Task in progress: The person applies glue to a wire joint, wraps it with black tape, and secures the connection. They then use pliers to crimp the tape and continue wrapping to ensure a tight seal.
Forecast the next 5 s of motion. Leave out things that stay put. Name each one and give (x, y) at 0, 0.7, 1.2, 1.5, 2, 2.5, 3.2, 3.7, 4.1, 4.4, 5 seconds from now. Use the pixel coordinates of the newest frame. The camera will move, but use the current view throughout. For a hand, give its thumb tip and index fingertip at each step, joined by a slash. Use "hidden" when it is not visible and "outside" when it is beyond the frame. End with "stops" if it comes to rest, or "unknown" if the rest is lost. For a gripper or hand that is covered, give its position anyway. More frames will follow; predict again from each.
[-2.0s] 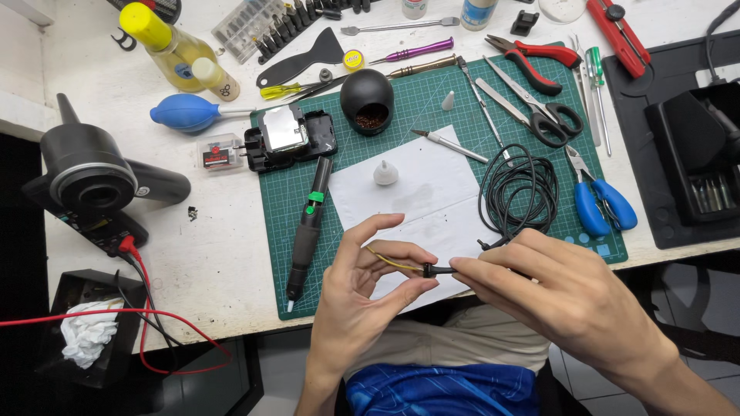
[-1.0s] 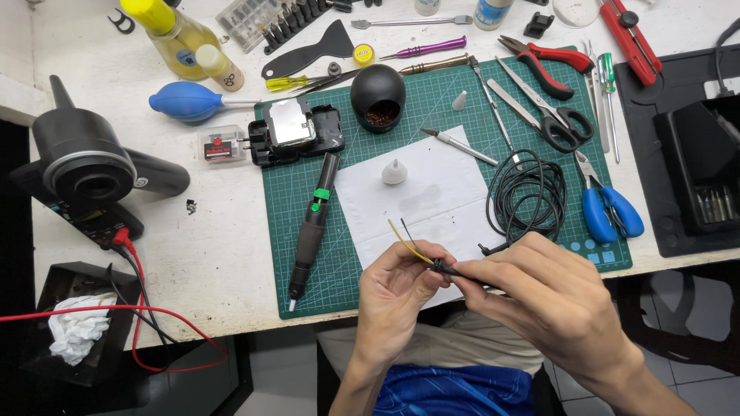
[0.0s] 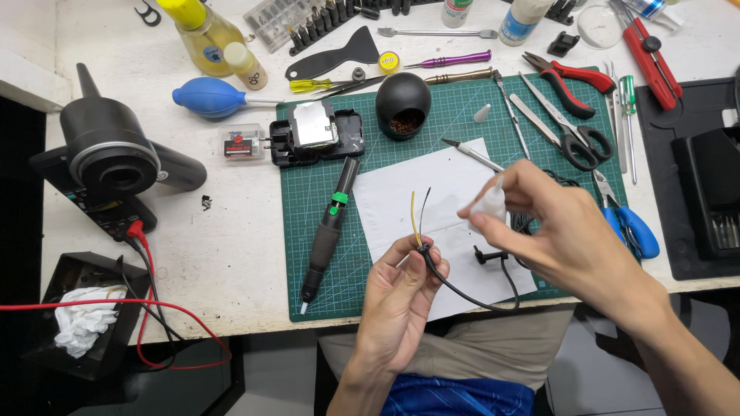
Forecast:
small white glue bottle: (489, 208) (523, 271) (527, 272) (525, 271) (521, 271) (522, 271) (524, 274) (524, 275) (536, 273) (547, 208) (517, 254)
black power cable with yellow and black wire ends: (424, 251) (450, 265) stops
left hand: (419, 256)/(430, 244) (446, 270)/(453, 253) (451, 275)/(458, 258) (452, 274)/(460, 258) (454, 275)/(462, 257) (457, 276)/(464, 258) (459, 278)/(464, 260) (459, 277)/(466, 258) (457, 275)/(462, 257) (452, 274)/(457, 256) (450, 274)/(459, 254)
right hand: (471, 225)/(496, 213) (519, 296)/(516, 257) (524, 295)/(520, 257) (520, 289)/(518, 259) (512, 295)/(507, 255) (513, 289)/(504, 258) (516, 299)/(506, 254) (515, 297)/(510, 257) (527, 293)/(516, 258) (538, 232)/(526, 204) (515, 278)/(506, 243)

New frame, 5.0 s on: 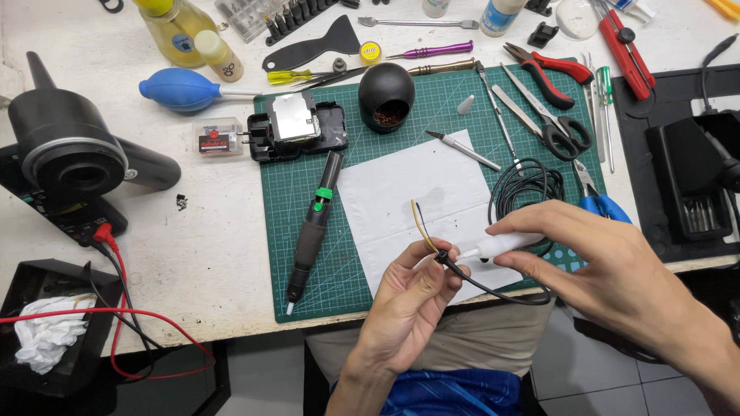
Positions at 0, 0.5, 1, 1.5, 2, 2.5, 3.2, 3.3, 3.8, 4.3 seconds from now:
small white glue bottle: (505, 244) (501, 253) (514, 259) (517, 263) (520, 257) (443, 177) (426, 181) stops
black power cable with yellow and black wire ends: (444, 258) (447, 258) (447, 257) (447, 259) (449, 260) (442, 256) (446, 256) (455, 258) (482, 273) (489, 278)
left hand: (439, 266)/(448, 246) (444, 266)/(451, 246) (445, 267)/(451, 247) (447, 269)/(451, 249) (446, 269)/(450, 249) (438, 265)/(440, 246) (445, 262)/(445, 242) (454, 265)/(453, 244) (475, 282)/(474, 261) (487, 285)/(484, 268)
right hand: (504, 268)/(495, 233) (507, 275)/(492, 240) (512, 282)/(500, 242) (514, 288)/(499, 245) (514, 279)/(503, 245) (441, 191)/(450, 170) (494, 269)/(484, 240) (477, 296)/(480, 255) (499, 283)/(505, 268) (503, 276)/(509, 271)

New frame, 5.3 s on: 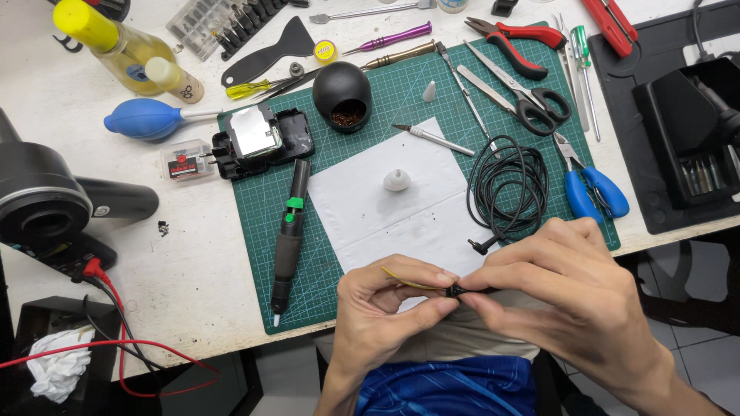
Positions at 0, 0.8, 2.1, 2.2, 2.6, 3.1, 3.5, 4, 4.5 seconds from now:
black power cable with yellow and black wire ends: (454, 291) (460, 296) (463, 306) (461, 304) (464, 302) (468, 310) (468, 306) (465, 305) (463, 304)
left hand: (451, 305)/(446, 281) (458, 308)/(449, 287) (463, 317)/(454, 304) (459, 316)/(449, 300) (463, 314)/(453, 299) (467, 320)/(458, 305) (466, 319)/(456, 303) (462, 312)/(455, 297) (459, 312)/(454, 298)
right hand: (463, 290)/(468, 282) (476, 298)/(480, 282) (474, 304)/(479, 303) (469, 308)/(478, 299) (466, 298)/(473, 296) (471, 302)/(484, 311) (463, 301)/(481, 306) (464, 302)/(482, 305) (467, 323)/(477, 311)

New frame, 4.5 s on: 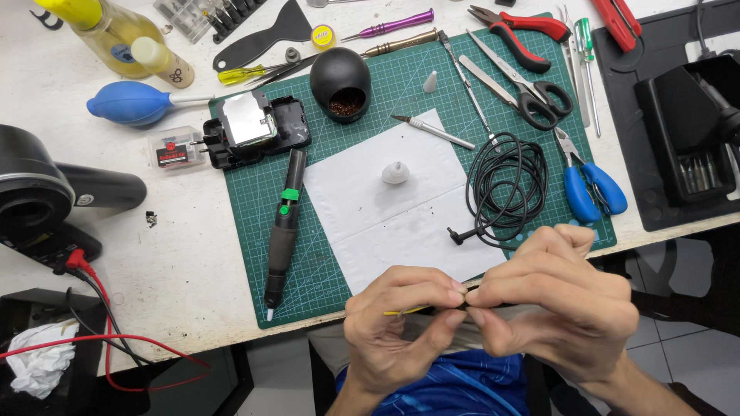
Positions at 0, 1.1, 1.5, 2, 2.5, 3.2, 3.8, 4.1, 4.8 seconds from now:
black power cable with yellow and black wire ends: (465, 302) (472, 311) (469, 314) (468, 314) (475, 322) (475, 317) (470, 316) (467, 315) (466, 320)
left hand: (461, 310)/(456, 295) (468, 319)/(462, 307) (466, 321)/(459, 310) (461, 325)/(455, 310) (468, 332)/(465, 319) (469, 327)/(465, 313) (468, 325)/(461, 308) (460, 323)/(458, 310) (459, 328)/(456, 317)
right hand: (470, 321)/(479, 309) (500, 340)/(480, 310) (497, 341)/(483, 313) (472, 308)/(475, 308) (480, 318)/(489, 323) (469, 308)/(487, 320) (468, 309)/(483, 314) (463, 307)/(475, 317) (463, 310)/(476, 324)

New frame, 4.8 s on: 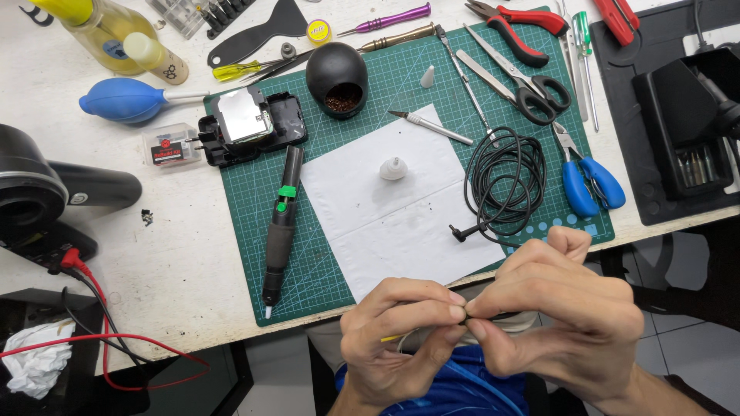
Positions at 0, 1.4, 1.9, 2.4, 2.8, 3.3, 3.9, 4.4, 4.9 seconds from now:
black power cable with yellow and black wire ends: (466, 317) (458, 322) (460, 325) (464, 328) (462, 325) (459, 323) (462, 333) (433, 333) (370, 273)
left hand: (459, 325)/(456, 313) (452, 326)/(449, 317) (452, 331)/(448, 320) (457, 333)/(454, 321) (459, 330)/(452, 317) (451, 326)/(446, 312) (446, 343)/(449, 325) (429, 338)/(420, 323) (368, 279)/(356, 261)
right hand: (462, 306)/(476, 321) (457, 315)/(471, 324) (461, 314)/(472, 322) (467, 315)/(476, 320) (461, 315)/(478, 324) (457, 309)/(468, 317) (459, 333)/(470, 321) (513, 307)/(483, 269) (376, 180)/(383, 159)

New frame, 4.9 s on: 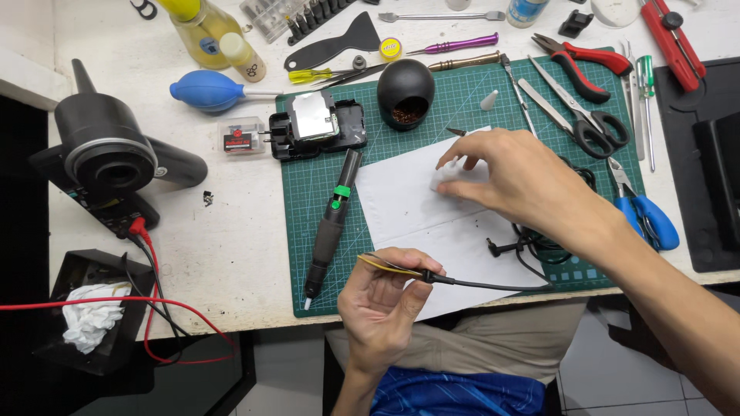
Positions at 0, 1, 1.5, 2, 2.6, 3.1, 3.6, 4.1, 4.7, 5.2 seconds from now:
small white glue bottle: (446, 177) (490, 266) (489, 269) (485, 270) (483, 273) (486, 274) (520, 269) (445, 176) (428, 173) (428, 173)
black power cable with yellow and black wire ends: (429, 276) (429, 270) (428, 271) (428, 272) (430, 272) (432, 271) (430, 270) (425, 272) (427, 278) (466, 281)
left hand: (427, 282)/(416, 263) (431, 278)/(420, 260) (428, 281)/(422, 260) (429, 281)/(422, 261) (429, 282)/(424, 260) (431, 282)/(427, 259) (430, 280)/(423, 259) (425, 279)/(417, 261) (425, 284)/(414, 267) (463, 288)/(445, 275)
right hand: (437, 191)/(443, 172) (508, 287)/(487, 249) (518, 290)/(487, 251) (520, 295)/(485, 252) (525, 303)/(484, 255) (530, 304)/(486, 256) (530, 293)/(506, 247) (445, 189)/(444, 166) (443, 196)/(445, 137) (481, 295)/(484, 282)

